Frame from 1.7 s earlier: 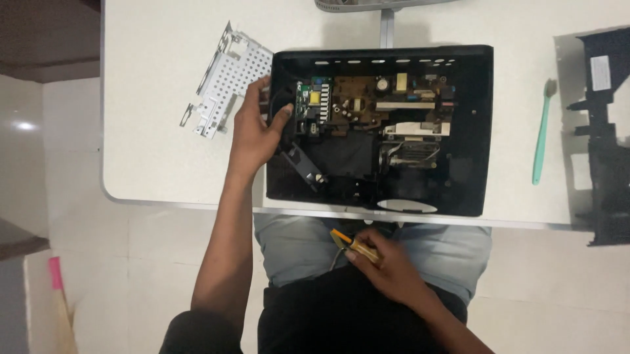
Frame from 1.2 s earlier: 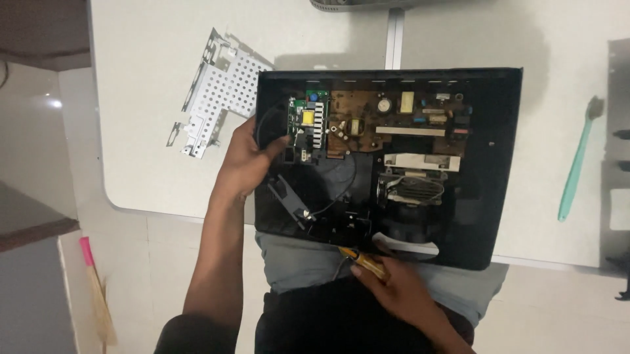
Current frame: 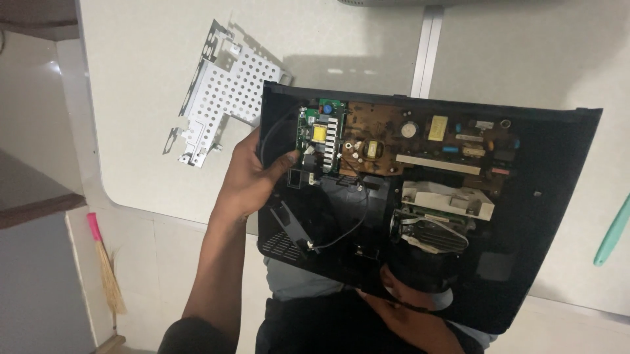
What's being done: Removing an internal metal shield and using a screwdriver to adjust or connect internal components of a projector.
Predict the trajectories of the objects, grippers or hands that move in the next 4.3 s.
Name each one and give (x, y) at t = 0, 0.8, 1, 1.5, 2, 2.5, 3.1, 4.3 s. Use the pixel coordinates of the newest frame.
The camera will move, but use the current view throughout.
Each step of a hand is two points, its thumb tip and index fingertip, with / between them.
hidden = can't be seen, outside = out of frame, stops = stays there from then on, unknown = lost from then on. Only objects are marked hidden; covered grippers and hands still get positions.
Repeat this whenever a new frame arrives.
open black projector chassis: (413, 202) (406, 187) (404, 179) (398, 179) (389, 183) stops
yellow-orange screwdriver: hidden (376, 282) (367, 286) (356, 292) (355, 289) (355, 285) (356, 288) (432, 325)
left hand: (298, 152)/(295, 131) (297, 154)/(294, 127) (297, 156)/(293, 125) (280, 157)/(259, 116) (286, 193)/(294, 172) (253, 218)/(263, 201) (252, 169)/(272, 148) (278, 147)/(278, 145)
right hand: (367, 290)/(379, 271) (363, 284)/(371, 294) (356, 292)/(358, 281) (346, 302)/(347, 285) (342, 298)/(347, 284) (342, 294)/(349, 276) (343, 296)/(350, 283) (412, 306)/(423, 332)

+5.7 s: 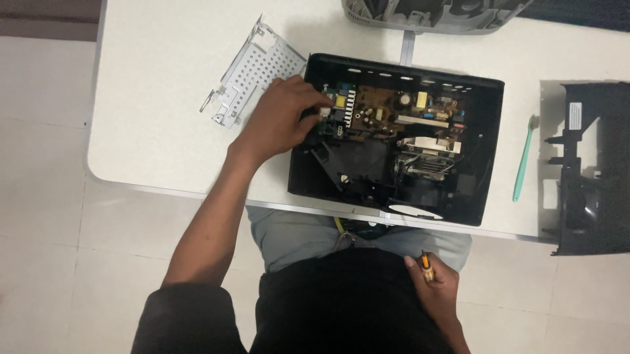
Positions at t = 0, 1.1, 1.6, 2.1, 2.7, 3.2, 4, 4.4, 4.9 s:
left hand: (319, 118)/(332, 107) (384, 159)/(357, 152) (370, 169)/(368, 167) (373, 171)/(371, 168) (372, 178)/(390, 162) (375, 169)/(392, 157) (380, 163)/(393, 155) (385, 161)/(388, 163) (385, 168)/(392, 171)
right hand: (409, 261)/(426, 281) (406, 260)/(427, 281) (403, 258)/(419, 277) (401, 261)/(416, 278) stops

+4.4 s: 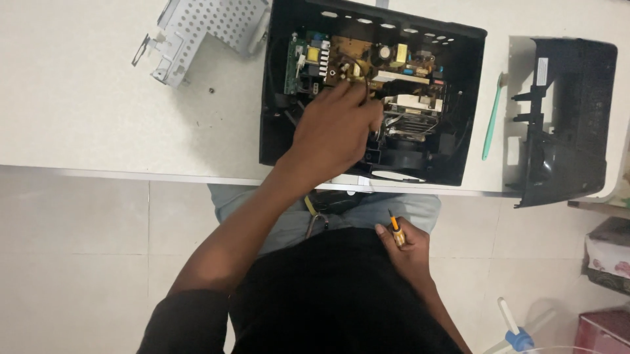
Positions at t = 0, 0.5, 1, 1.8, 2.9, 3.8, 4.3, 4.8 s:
yellow-orange screwdriver: (397, 231) (396, 231) (397, 232) (468, 195) (434, 130) (437, 111) (431, 107) (429, 114)
left hand: (370, 124)/(373, 126) (370, 131)/(376, 135) (366, 128)/(377, 122) (361, 130)/(393, 114) (357, 132)/(390, 118) stops
right hand: (378, 227)/(395, 244) (380, 228)/(395, 245) (380, 228)/(394, 244) (465, 205)/(477, 201) (438, 132)/(447, 128) (437, 114)/(452, 81) (410, 109)/(453, 80) (427, 112)/(440, 100)

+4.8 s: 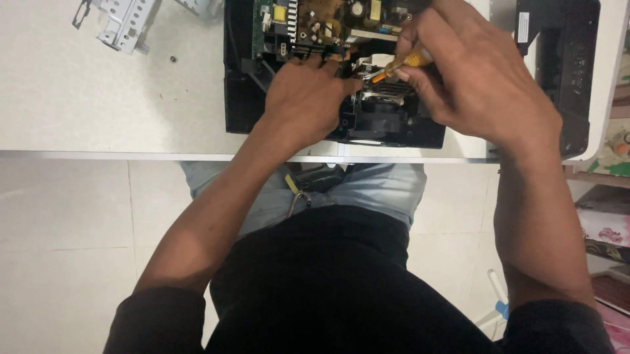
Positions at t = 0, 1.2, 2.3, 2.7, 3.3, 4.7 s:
yellow-orange screwdriver: (399, 66) (402, 63) (402, 66) (396, 64) (406, 64) (428, 59)
right hand: (397, 63)/(410, 49) (406, 58)/(422, 34) (404, 60)/(421, 38) (391, 54)/(430, 37) (400, 41)/(439, 38) (443, 25)/(467, 37)

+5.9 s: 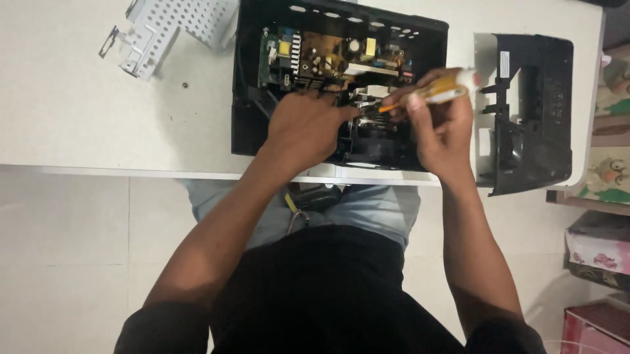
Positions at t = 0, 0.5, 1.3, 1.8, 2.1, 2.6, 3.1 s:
yellow-orange screwdriver: (419, 96) (405, 99) (395, 98) (397, 97) (397, 96) (392, 98) (390, 98)
right hand: (413, 96)/(417, 85) (390, 99)/(404, 88) (381, 99)/(392, 89) (383, 98)/(395, 87) (383, 95)/(398, 86) (394, 94)/(407, 74) (395, 94)/(410, 77)

